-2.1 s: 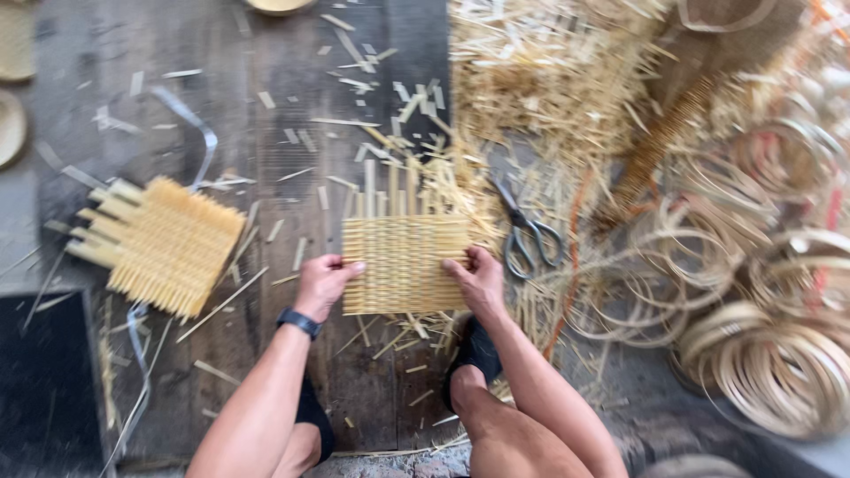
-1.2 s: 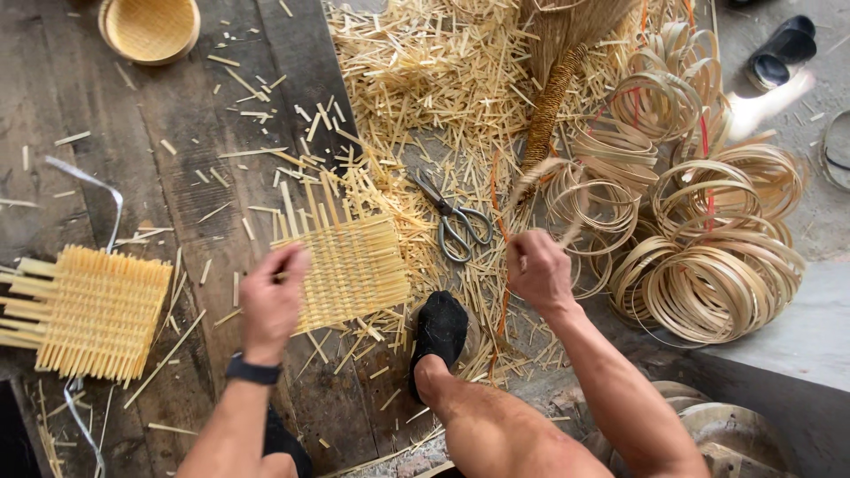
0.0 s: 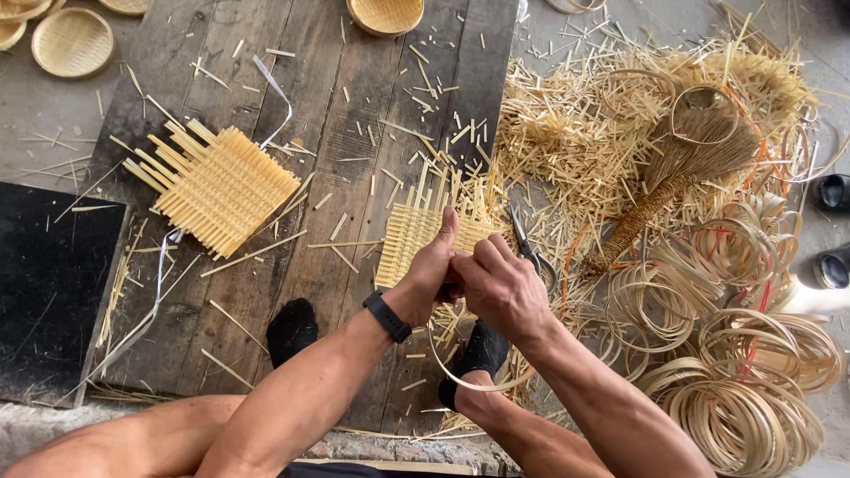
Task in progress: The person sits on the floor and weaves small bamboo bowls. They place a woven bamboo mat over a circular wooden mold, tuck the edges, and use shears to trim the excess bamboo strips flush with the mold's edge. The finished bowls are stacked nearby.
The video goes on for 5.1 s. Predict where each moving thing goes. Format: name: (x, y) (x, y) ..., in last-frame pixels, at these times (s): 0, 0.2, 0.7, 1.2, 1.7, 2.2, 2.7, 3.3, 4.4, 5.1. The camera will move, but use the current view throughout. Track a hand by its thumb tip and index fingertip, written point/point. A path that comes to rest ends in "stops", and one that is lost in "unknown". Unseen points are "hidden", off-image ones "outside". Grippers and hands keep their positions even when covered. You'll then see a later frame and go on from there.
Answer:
bamboo rim hoop: (485, 335) (485, 332) (463, 237) (451, 256) (456, 241) (440, 248) (443, 249) (438, 243) (434, 246) (440, 241)
left hand: (444, 210)/(451, 270) (445, 205)/(453, 259) (407, 186)/(412, 203) (411, 186)/(407, 208) (426, 207)/(425, 194) (485, 330)/(504, 319) (446, 229)/(446, 218) (402, 232)/(398, 237) (399, 234)/(393, 234) (433, 210)/(433, 204)
right hand: (462, 271)/(460, 265) (457, 255)/(459, 251) (529, 207)/(498, 220) (506, 209)/(489, 233) (503, 235)/(503, 229) (474, 247)/(487, 247) (479, 246)/(485, 246) (475, 241)/(481, 236) (470, 246)/(476, 245) (426, 269)/(426, 288)

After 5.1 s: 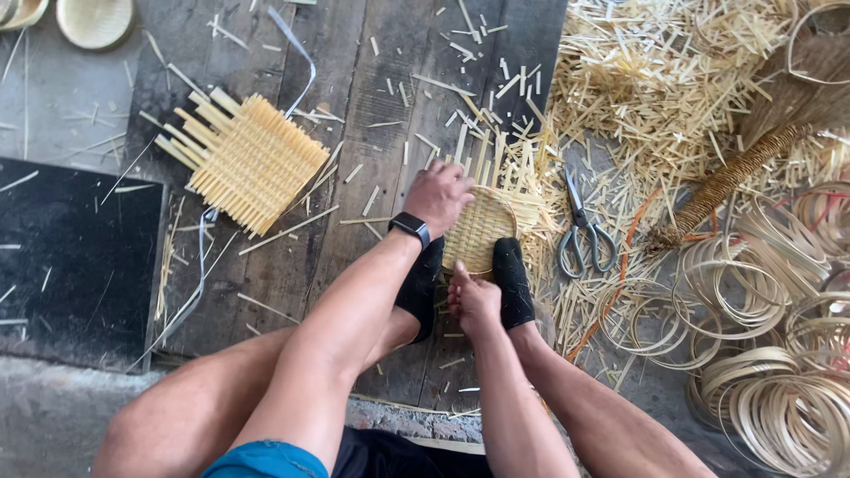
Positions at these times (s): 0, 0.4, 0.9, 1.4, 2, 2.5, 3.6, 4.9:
woven bamboo mat: (470, 232) (480, 235) (479, 237) (475, 239) (463, 243) (474, 222) (493, 235) (496, 230)
bamboo rim hoop: (474, 231) (479, 236) (476, 239) (472, 241) (459, 244) (470, 221) (485, 238) (489, 231)
metal shears: (582, 226) (582, 226) (582, 226) (582, 226) (582, 226) (582, 226) (558, 273) (528, 252)
left hand: (468, 195)/(469, 187) (484, 191)/(480, 187) (484, 194)/(483, 189) (480, 197)/(478, 194) (427, 212)/(418, 218) (447, 207)/(442, 199) (494, 269)/(482, 214) (502, 264)/(479, 211)
right hand: (456, 261)/(456, 282) (458, 273)/(457, 285) (478, 264)/(479, 280) (490, 196)/(496, 210) (441, 194)/(463, 204) (625, 215)/(631, 213) (551, 295)/(567, 297) (544, 266)/(560, 262)

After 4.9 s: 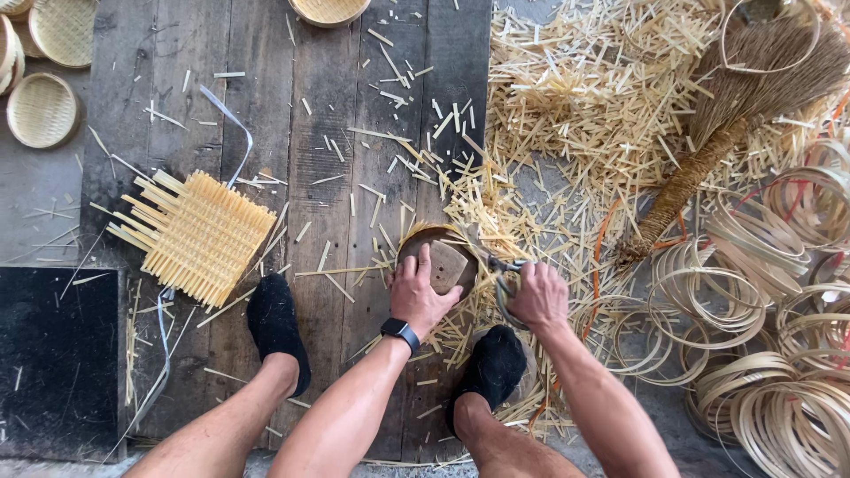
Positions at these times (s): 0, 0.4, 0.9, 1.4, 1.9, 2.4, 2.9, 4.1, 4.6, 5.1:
woven bamboo mat: (438, 263) (437, 265) (436, 267) (438, 269) (437, 276) (438, 271) (438, 276) (439, 282) (454, 293) (457, 294)
bamboo rim hoop: (438, 263) (437, 265) (436, 267) (438, 269) (437, 276) (438, 271) (438, 276) (439, 282) (454, 293) (457, 294)
round wooden mold: (440, 266) (439, 268) (438, 269) (438, 270) (438, 276) (439, 271) (439, 276) (441, 282) (454, 294) (456, 295)
metal shears: (502, 271) (500, 269) (505, 273) (518, 270) (508, 278) (512, 279) (503, 275) (530, 271) (544, 262) (544, 262)
left hand: (457, 293)/(425, 245) (442, 299)/(436, 245) (457, 295)/(432, 239) (449, 304)/(433, 239) (459, 291)/(420, 245) (453, 293)/(423, 247) (439, 301)/(439, 248) (445, 314)/(445, 246) (444, 257)/(438, 252) (445, 259)/(441, 256)
right hand: (513, 285)/(531, 279) (516, 281)/(530, 276) (523, 281)/(535, 279) (523, 284)/(543, 284) (515, 290)/(537, 277) (520, 287)/(539, 276) (508, 288)/(534, 274) (538, 284)/(556, 290) (489, 276)/(489, 274) (491, 273)/(492, 273)

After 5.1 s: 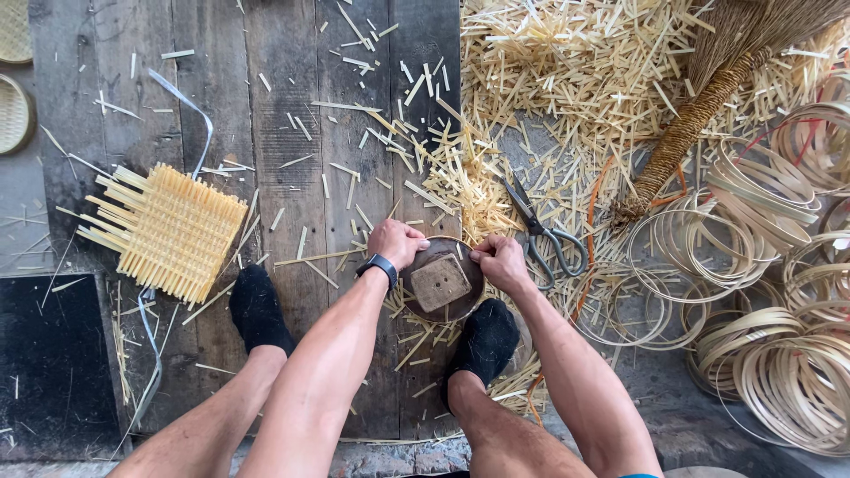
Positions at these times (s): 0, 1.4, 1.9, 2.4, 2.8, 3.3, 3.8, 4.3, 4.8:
woven bamboo mat: (442, 279) (442, 269) (435, 260) (439, 260) (398, 291) outside stops
bamboo rim hoop: (442, 279) (442, 269) (435, 259) (438, 258) (398, 291) outside stops
round wooden mold: (441, 280) (445, 265) (458, 272) (466, 271) (495, 272) (494, 277) (445, 263) (447, 249) (443, 242)
woven bamboo mat: hidden hidden hidden hidden (153, 268) (153, 268) (153, 268) (159, 255) outside
left hand: (426, 244)/(422, 241) (418, 296)/(419, 303) (426, 282)/(412, 258) (418, 274)/(424, 265) (367, 253)/(364, 279) (323, 136)/(341, 163) (379, 278)/(384, 279) (204, 281)/(172, 264) outside/(7, 246)
right hand: (475, 255)/(476, 255) (472, 288)/(468, 290) (434, 290)/(435, 273) (443, 294)/(438, 284) (503, 305)/(487, 302) (496, 311)/(480, 309) (444, 284)/(434, 282) (446, 290)/(441, 295) (468, 274)/(458, 274)

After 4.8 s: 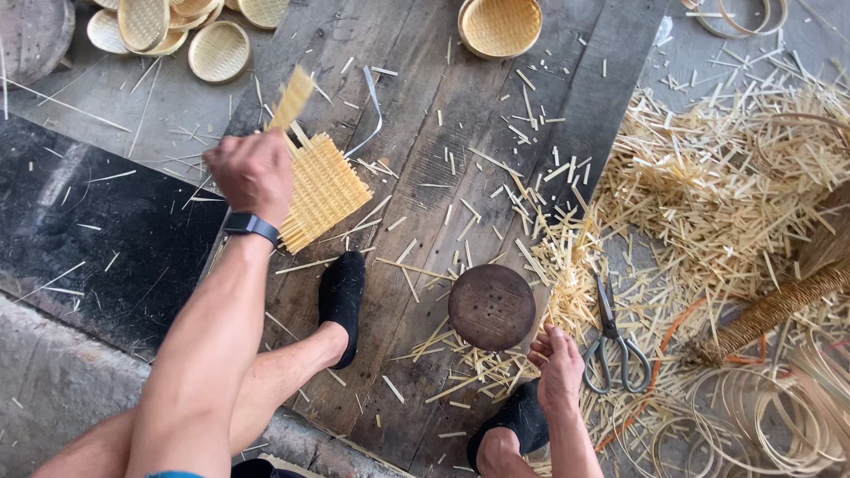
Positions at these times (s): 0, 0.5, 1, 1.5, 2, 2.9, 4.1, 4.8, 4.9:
woven bamboo mat: (288, 106) (511, 305) (500, 304) (500, 296) stops
bamboo rim hoop: hidden hidden hidden hidden hidden hidden (611, 376) (548, 461) (549, 454)
left hand: (279, 131)/(281, 139) (489, 360)/(501, 328) (457, 300)/(455, 290) (503, 354)/(476, 346) (482, 337)/(479, 338) (487, 355)/(482, 355) (579, 328)/(590, 348) (546, 301)/(537, 367) (538, 298)/(533, 360)
right hand: (558, 331)/(545, 327) (537, 324)/(540, 316) (528, 319)/(538, 313) (528, 314)/(545, 315) (533, 313)/(547, 313) (803, 461)/outside outside (544, 377)/(546, 371) (543, 375)/(539, 366)

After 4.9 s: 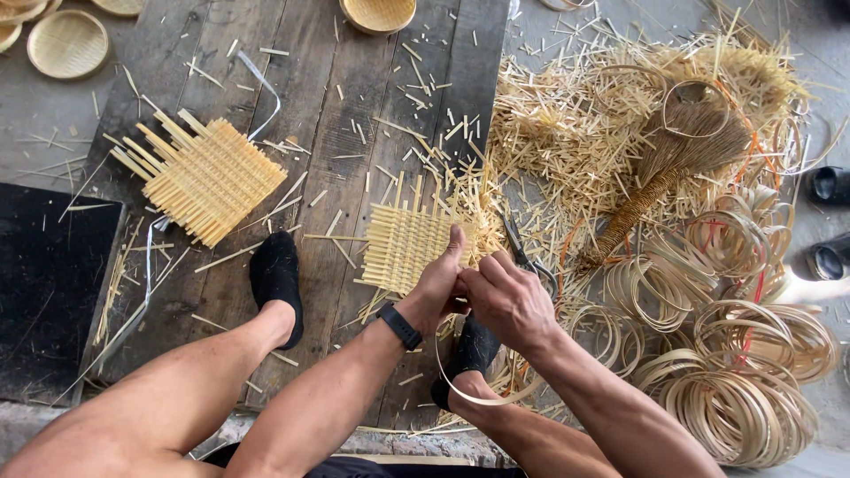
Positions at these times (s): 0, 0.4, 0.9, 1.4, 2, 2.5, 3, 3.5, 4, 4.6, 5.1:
bamboo rim hoop: (491, 348) (458, 263) (442, 262) (423, 239) (422, 248) stops
left hand: (451, 228)/(459, 281) (416, 213)/(424, 238) (403, 207)/(399, 230) (383, 221)/(379, 219) (386, 241)/(380, 240) (391, 231)/(380, 239) (390, 222)/(382, 229) (390, 229)/(380, 235) (389, 229)/(381, 233) (429, 215)/(424, 208) (429, 205)/(426, 206)
right hand: (472, 286)/(467, 279) (499, 234)/(495, 225) (495, 216)/(479, 233) (464, 238)/(467, 235) (460, 251)/(464, 249) (462, 250)/(466, 247) (458, 245)/(462, 249) (454, 245)/(462, 246) (457, 247)/(463, 248) (415, 276)/(413, 296) (421, 284)/(422, 288)

